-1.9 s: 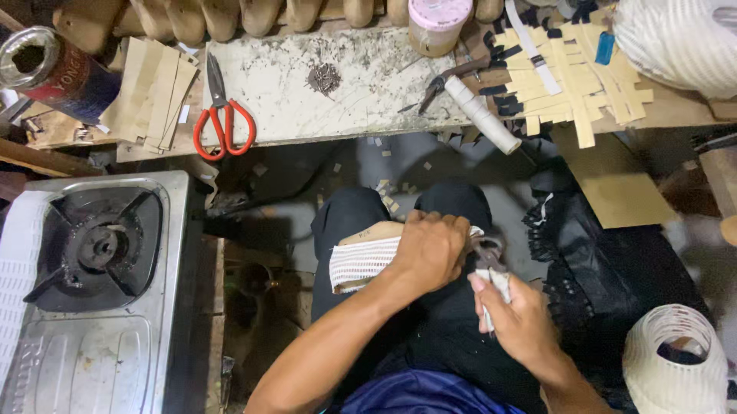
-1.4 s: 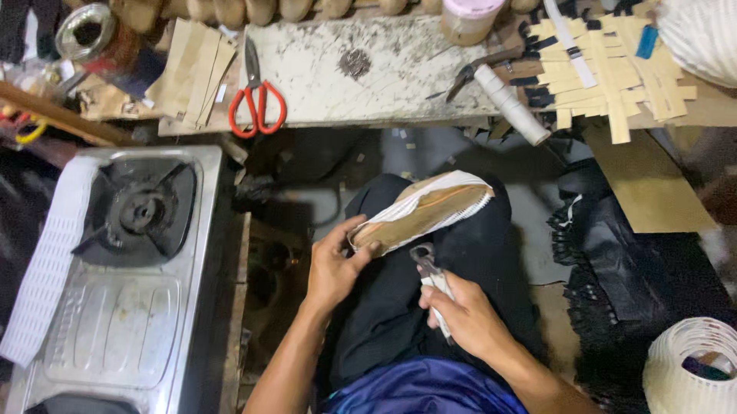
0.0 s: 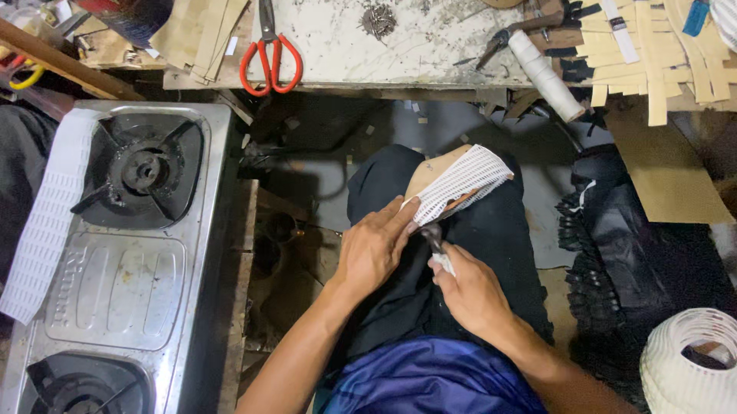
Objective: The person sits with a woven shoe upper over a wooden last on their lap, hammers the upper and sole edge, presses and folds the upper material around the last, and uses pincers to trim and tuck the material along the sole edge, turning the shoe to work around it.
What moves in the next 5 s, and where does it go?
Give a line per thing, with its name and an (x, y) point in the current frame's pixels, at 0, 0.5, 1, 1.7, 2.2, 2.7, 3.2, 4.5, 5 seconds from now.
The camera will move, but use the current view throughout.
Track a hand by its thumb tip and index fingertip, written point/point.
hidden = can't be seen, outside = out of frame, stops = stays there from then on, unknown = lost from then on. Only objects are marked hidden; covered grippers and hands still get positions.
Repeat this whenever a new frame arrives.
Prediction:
white woven shoe on wooden last: (451, 187) (450, 185) (453, 185) (449, 180) (440, 176) (482, 253) (445, 221) (482, 269) (478, 269)
metal pincers with white handles: (442, 258) (446, 247) (446, 249) (460, 239) (441, 219) (541, 213) (505, 317) (529, 240) (526, 233)
left hand: (410, 228)/(415, 200) (409, 224)/(412, 198) (413, 220)/(414, 197) (401, 209)/(410, 179) (395, 211)/(401, 166) (395, 243)/(407, 210) (395, 199)/(410, 182) (500, 253)/(494, 189) (499, 250)/(492, 187)
right hand: (438, 268)/(435, 250) (445, 259)/(443, 224) (451, 261)/(449, 241) (445, 238)/(447, 232) (437, 226)/(441, 218) (555, 223)/(528, 224) (482, 300)/(505, 273) (559, 265)/(527, 225) (557, 262)/(514, 211)

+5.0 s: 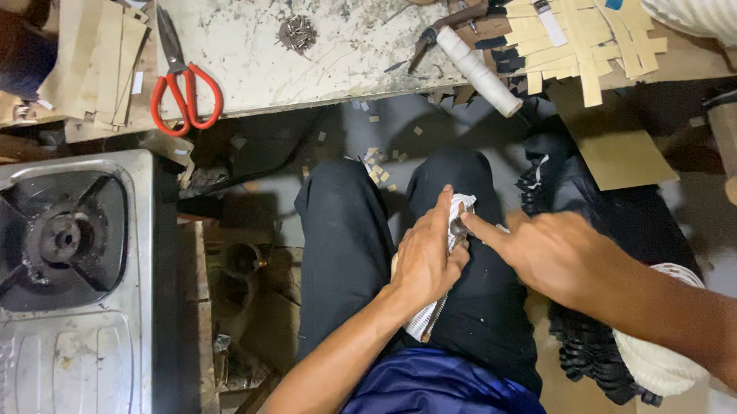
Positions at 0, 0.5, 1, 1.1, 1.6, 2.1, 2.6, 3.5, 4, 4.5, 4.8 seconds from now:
white woven shoe on wooden last: (440, 271) (431, 268) (442, 274) (441, 273) (438, 274) (436, 274) (434, 274) (435, 279) (439, 286) (437, 286) (433, 287)
metal pincers with white handles: (479, 230) (478, 240) (495, 242) (489, 238) (496, 246) (477, 253) (477, 266) (477, 261) (491, 273) (472, 273) (460, 276)
left hand: (458, 248)/(441, 185) (445, 228)/(444, 186) (459, 244)/(447, 194) (459, 242)/(447, 192) (459, 232)/(450, 191) (450, 222)/(450, 191) (446, 220)/(449, 196) (452, 227)/(455, 200) (453, 254)/(458, 210) (449, 244)/(458, 215) (429, 246)/(442, 224)
right hand: (512, 254)/(464, 210) (492, 259)/(471, 218) (508, 263)/(484, 215) (514, 264)/(487, 215) (496, 264)/(486, 219) (479, 272)/(480, 224) (476, 281)/(476, 238) (477, 279)/(484, 234) (488, 287)/(483, 244) (473, 297)/(483, 250) (468, 297)/(466, 246)

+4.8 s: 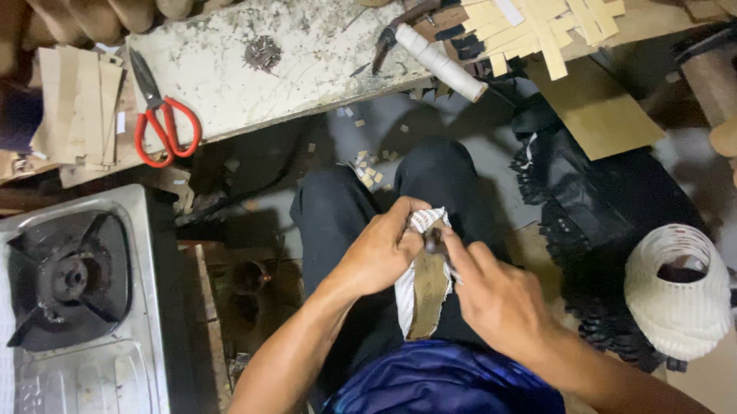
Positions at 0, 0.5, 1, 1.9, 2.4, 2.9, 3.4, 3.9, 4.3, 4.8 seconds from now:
white woven shoe on wooden last: (423, 274) (430, 262) (418, 253) (431, 268) (475, 288) (445, 277) (392, 239) (353, 240) (351, 223) (375, 230)
metal pincers with white handles: (449, 260) (451, 242) (441, 213) (497, 260) (551, 296) (501, 278) (451, 234) (388, 240) (384, 231) (434, 233)
left hand: (413, 234)/(425, 211) (413, 236)/(426, 190) (385, 176)/(419, 179) (410, 216)/(432, 200) (471, 285)/(475, 254) (435, 265)/(445, 237) (366, 253)/(376, 197) (318, 235)/(337, 206) (326, 220)/(345, 189) (380, 246)/(368, 200)
right hand: (460, 280)/(451, 229) (453, 253)/(466, 246) (442, 229)/(457, 228) (491, 273)/(492, 284) (554, 315)/(551, 322) (497, 295)/(483, 261) (472, 260)/(435, 206) (411, 250)/(368, 212) (406, 242)/(375, 203) (459, 252)/(422, 229)

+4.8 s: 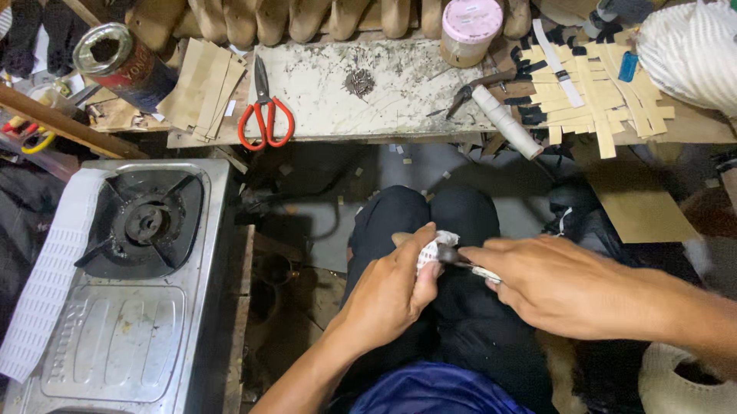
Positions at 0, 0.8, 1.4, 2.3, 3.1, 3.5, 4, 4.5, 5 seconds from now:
white woven shoe on wooden last: (428, 255) (427, 262) (424, 261) (422, 267) stops
metal pincers with white handles: (479, 270) (479, 282) (457, 294) (461, 308) (445, 333) (459, 314) (463, 322) (441, 320) (448, 339)
left hand: (431, 269)/(427, 228) (431, 279)/(429, 236) (413, 267)/(416, 231) (416, 291)/(416, 254) (406, 310)/(408, 268) (406, 313)/(407, 266) (418, 318)/(417, 270) (410, 302)/(414, 264) (405, 315)/(410, 275)
right hand: (499, 291)/(468, 265) (491, 305)/(459, 266) (456, 306)/(440, 263) (465, 328)/(442, 284) (454, 343)/(429, 335) (467, 328)/(442, 324) (472, 342)/(445, 315) (455, 338)/(440, 297) (444, 342)/(435, 354)

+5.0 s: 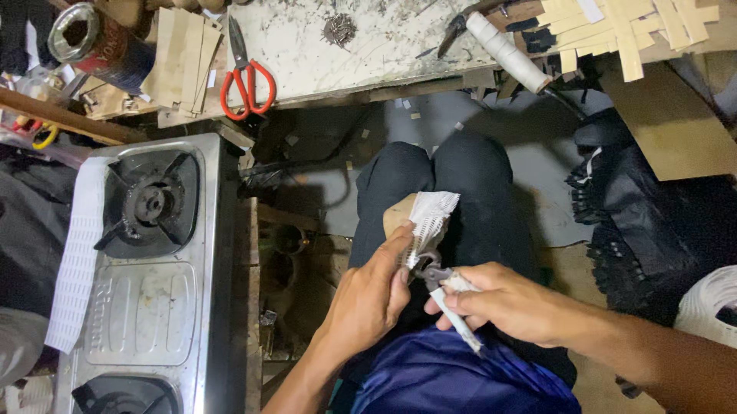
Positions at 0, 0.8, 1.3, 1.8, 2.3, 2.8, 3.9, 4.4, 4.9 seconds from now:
white woven shoe on wooden last: (418, 229) (413, 224) (407, 227) (414, 225) (389, 223) (396, 254) (429, 230) (432, 240) (435, 244)
metal pincers with white handles: (451, 297) (437, 278) (473, 293) (442, 299) (449, 219) (389, 22) (401, 36) stops
hammer with white wrapped handle: (499, 45) (499, 45) (499, 45) (499, 45) (499, 45) (499, 45) (667, 163) (606, 212) (641, 188)
left hand: (401, 274)/(403, 232) (389, 257)/(394, 225) (369, 246)/(371, 215) (385, 261)/(388, 224) (331, 227)/(341, 202) (350, 226)/(371, 218) (423, 150)/(429, 146) (438, 161)/(446, 155) (434, 168)/(440, 149)
right hand: (446, 299)/(438, 312) (440, 292)/(439, 282) (432, 282)/(425, 280) (441, 304)/(436, 314) (445, 231)/(446, 223) (401, 37)/(401, 27) (629, 140)/(625, 134) (537, 226)/(531, 211) (557, 205)/(544, 202)

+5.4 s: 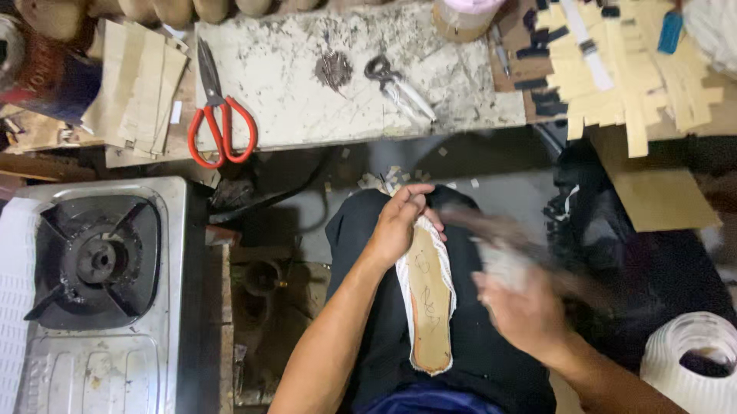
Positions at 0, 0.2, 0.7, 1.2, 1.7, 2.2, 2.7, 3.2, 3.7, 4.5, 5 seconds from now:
white woven shoe on wooden last: (425, 294) (428, 295) (431, 292) (433, 294) (432, 288) (423, 245) (399, 220) (421, 273) (427, 330) (448, 342) (424, 326)
hammer with white wrapped handle: (507, 265) (481, 257) (474, 257) (522, 269) (564, 276) (498, 75) (497, 93) (497, 93) (497, 93) (497, 93) (503, 99)
left hand: (418, 198)/(434, 188) (396, 189)/(433, 189) (396, 185)/(442, 190) (388, 186)/(440, 185) (389, 180)/(438, 176) (421, 160)/(443, 148) (383, 184)/(396, 189) (280, 283)/(345, 246) (423, 335)/(409, 251) (462, 326)/(456, 261) (432, 307)/(417, 245)
right hand: (468, 284)/(477, 269) (478, 282)/(486, 259) (478, 285)/(485, 261) (489, 291)/(486, 262) (498, 277)/(495, 272) (471, 111)/(490, 79) (434, 202)/(446, 167) (491, 286)/(498, 233) (440, 311)/(435, 266) (470, 286)/(467, 276) (516, 151)/(524, 135)

